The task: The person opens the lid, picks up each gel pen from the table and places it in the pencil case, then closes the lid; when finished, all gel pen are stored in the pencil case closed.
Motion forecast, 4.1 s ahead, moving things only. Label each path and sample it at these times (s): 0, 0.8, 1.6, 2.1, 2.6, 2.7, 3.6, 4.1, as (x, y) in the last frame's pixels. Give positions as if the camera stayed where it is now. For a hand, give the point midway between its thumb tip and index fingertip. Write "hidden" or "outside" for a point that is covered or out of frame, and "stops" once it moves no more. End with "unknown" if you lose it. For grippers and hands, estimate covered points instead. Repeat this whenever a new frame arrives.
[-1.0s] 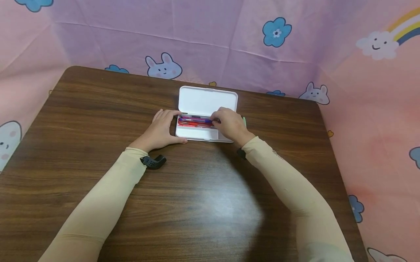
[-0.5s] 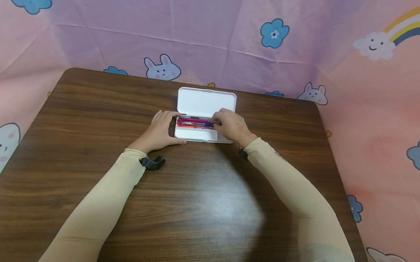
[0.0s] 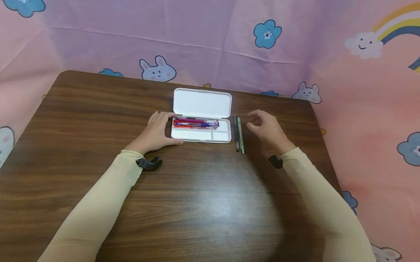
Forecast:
light green gel pen: (241, 135) (240, 134) (244, 134) (249, 135) (243, 122) (232, 120) (195, 125) (196, 126)
right hand: (240, 120) (236, 135) (240, 140) (246, 141) (243, 130) (235, 127) (199, 125) (203, 125)

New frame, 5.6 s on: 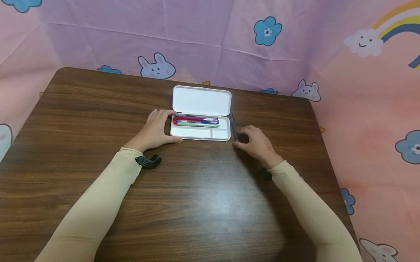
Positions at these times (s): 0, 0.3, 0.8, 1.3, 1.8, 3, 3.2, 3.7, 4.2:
dark gray gel pen: (234, 129) (235, 129) (238, 128) (238, 129) (249, 128) (196, 119) stops
right hand: (229, 138) (232, 138) (238, 139) (239, 141) (250, 138) (202, 120) (202, 119) (209, 117) (226, 115)

